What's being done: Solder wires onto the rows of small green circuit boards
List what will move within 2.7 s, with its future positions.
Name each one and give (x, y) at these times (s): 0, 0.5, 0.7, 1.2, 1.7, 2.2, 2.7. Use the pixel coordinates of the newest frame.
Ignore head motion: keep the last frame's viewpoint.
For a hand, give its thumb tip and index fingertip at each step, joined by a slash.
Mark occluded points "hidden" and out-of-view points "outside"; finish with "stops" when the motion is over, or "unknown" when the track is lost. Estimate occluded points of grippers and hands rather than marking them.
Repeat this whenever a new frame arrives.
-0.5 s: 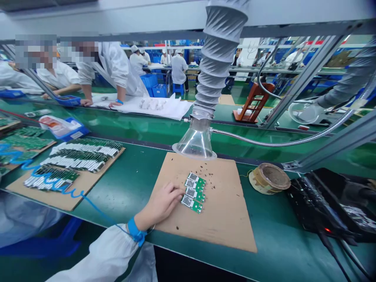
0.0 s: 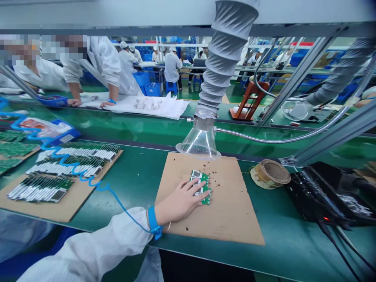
small green circuit board with display: (200, 175) (197, 167) (197, 167) (197, 167) (197, 167) (199, 167) (200, 169)
small green circuit board with display: (201, 183) (196, 173) (196, 173) (196, 173) (196, 173) (200, 174) (201, 175)
small green circuit board with display: (202, 190) (198, 181) stops
small green circuit board with display: (204, 200) (198, 189) stops
small green circuit board with display: hidden hidden hidden (195, 207) (195, 210) (195, 209) (200, 215)
small green circuit board with display: hidden (202, 228) (201, 221) (196, 216) (196, 221) (197, 220) (204, 226)
thin silver solder wire: (169, 225) (154, 201) (155, 199) (157, 200) (169, 204) stops
left hand: (202, 203)/(211, 193) (179, 170)/(186, 170) (182, 174)/(188, 176) (181, 176)/(188, 178) (185, 182)/(193, 179) (193, 174)/(201, 170) (195, 176)/(202, 170)

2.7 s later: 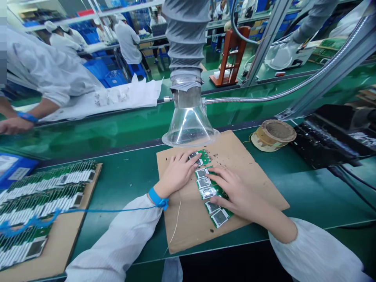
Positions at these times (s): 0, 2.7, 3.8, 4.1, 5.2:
black soldering iron: hidden (311, 142) (233, 137) (231, 138) (229, 138)
thin silver solder wire: (178, 218) (185, 181) (186, 216) (186, 216) (187, 214)
left hand: (196, 165)/(201, 155) (186, 182)/(178, 191) (212, 194)/(207, 203) (211, 192)/(207, 201) (214, 190)/(205, 198)
right hand: (208, 201)/(204, 177) (281, 127)/(272, 136) (226, 133)/(224, 142) stops

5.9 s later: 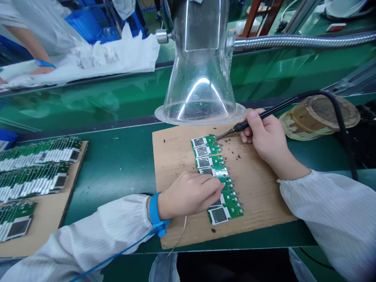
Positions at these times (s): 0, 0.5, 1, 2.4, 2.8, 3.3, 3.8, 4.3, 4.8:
black soldering iron: (250, 121) (252, 122) (256, 125) (256, 126) (257, 126) (268, 134) (261, 137) (262, 137) (263, 140)
left hand: (223, 187)/(213, 193) (222, 184)/(210, 191) (225, 191)/(213, 200) (225, 190)/(211, 197) (225, 186)/(211, 193) (225, 196)/(212, 205) (223, 191)/(210, 201) (224, 192)/(210, 202) (222, 194)/(211, 203)
right hand: (248, 110)/(245, 122) (249, 112)/(246, 124) (254, 113)/(247, 127) (250, 115)/(246, 129) (250, 115)/(246, 129) (267, 123)/(259, 138) (256, 128)/(250, 140) (254, 129)/(254, 142) (254, 129)/(256, 142)

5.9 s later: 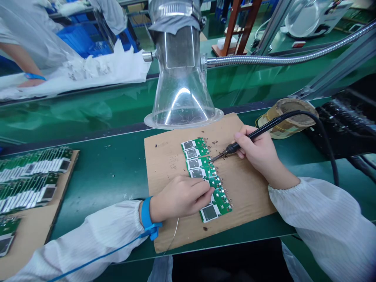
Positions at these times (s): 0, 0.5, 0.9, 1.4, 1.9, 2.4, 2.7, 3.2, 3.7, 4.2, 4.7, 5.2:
black soldering iron: (241, 143) (243, 144) (242, 146) (243, 145) (260, 153) (255, 155) (255, 156) (254, 157) (255, 158) (254, 159) (261, 161) (257, 165)
thin silver solder wire: (177, 225) (177, 225) (177, 225) (179, 226) (178, 236) (179, 232) (180, 231) stops
left hand: (213, 190)/(201, 200) (215, 193)/(202, 203) (213, 191)/(201, 199) (214, 193)/(203, 196) (210, 201)/(213, 201) (210, 196)/(211, 196) (209, 195)/(212, 195) (210, 200)/(213, 198) stops
right hand: (233, 133)/(240, 145) (231, 135)/(238, 147) (230, 136)/(239, 148) (231, 136)/(240, 148) (253, 138)/(252, 153) (244, 145)/(247, 158) (242, 146)/(250, 162) (243, 145)/(251, 162) (244, 145)/(249, 162) (243, 147)/(245, 162) (252, 146)/(251, 162) (246, 152)/(251, 170)

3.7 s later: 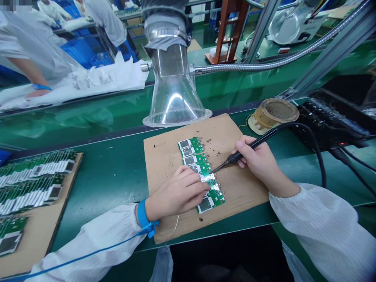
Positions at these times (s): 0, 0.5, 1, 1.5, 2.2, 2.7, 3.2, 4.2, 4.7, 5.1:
black soldering iron: (243, 152) (243, 152) (248, 154) (245, 158) (255, 161) (252, 168) (252, 168) (259, 167) (257, 174) (255, 175)
thin silver solder wire: (177, 221) (177, 220) (178, 222) (179, 221) (178, 228) (180, 226) (181, 225) (208, 194) (182, 234) (183, 232)
left hand: (205, 193)/(208, 191) (205, 191)/(207, 190) (206, 195)/(210, 193) (206, 193)/(209, 192) (206, 202)/(207, 202) (209, 199)/(209, 199) (209, 198)/(209, 197) (204, 201)/(207, 206) (209, 200)/(210, 204) (207, 197)/(207, 201)
right hand: (233, 140)/(238, 156) (231, 142)/(235, 156) (239, 140)/(240, 156) (234, 146)/(241, 163) (248, 146)/(246, 161) (244, 155)/(243, 169) (243, 155)/(243, 169) (254, 154)/(248, 168) (250, 160)/(246, 175) (248, 161)/(246, 176)

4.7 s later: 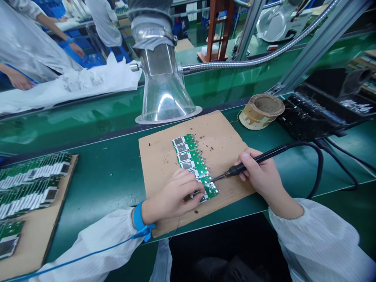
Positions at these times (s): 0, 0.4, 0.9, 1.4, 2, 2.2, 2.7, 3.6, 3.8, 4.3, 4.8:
black soldering iron: (246, 164) (245, 166) (245, 165) (253, 168) (249, 172) stops
thin silver solder wire: (177, 224) (178, 223) (204, 184) (206, 188) (206, 188) (205, 188) (204, 188) (209, 191) stops
left hand: (203, 192)/(204, 195) (201, 189)/(201, 193) (195, 187)/(202, 191) (201, 198)/(201, 199) (201, 194)/(199, 196) (200, 193)/(199, 195) (199, 189)/(198, 190) (204, 194)/(201, 197) stops
right hand: (240, 151)/(237, 166) (238, 152)/(237, 167) (240, 152)/(238, 167) (249, 154)/(244, 168) (242, 158)/(240, 173) (244, 158)/(241, 174) (243, 159)/(241, 174) (246, 158)/(242, 173) (243, 159)/(241, 174) stops

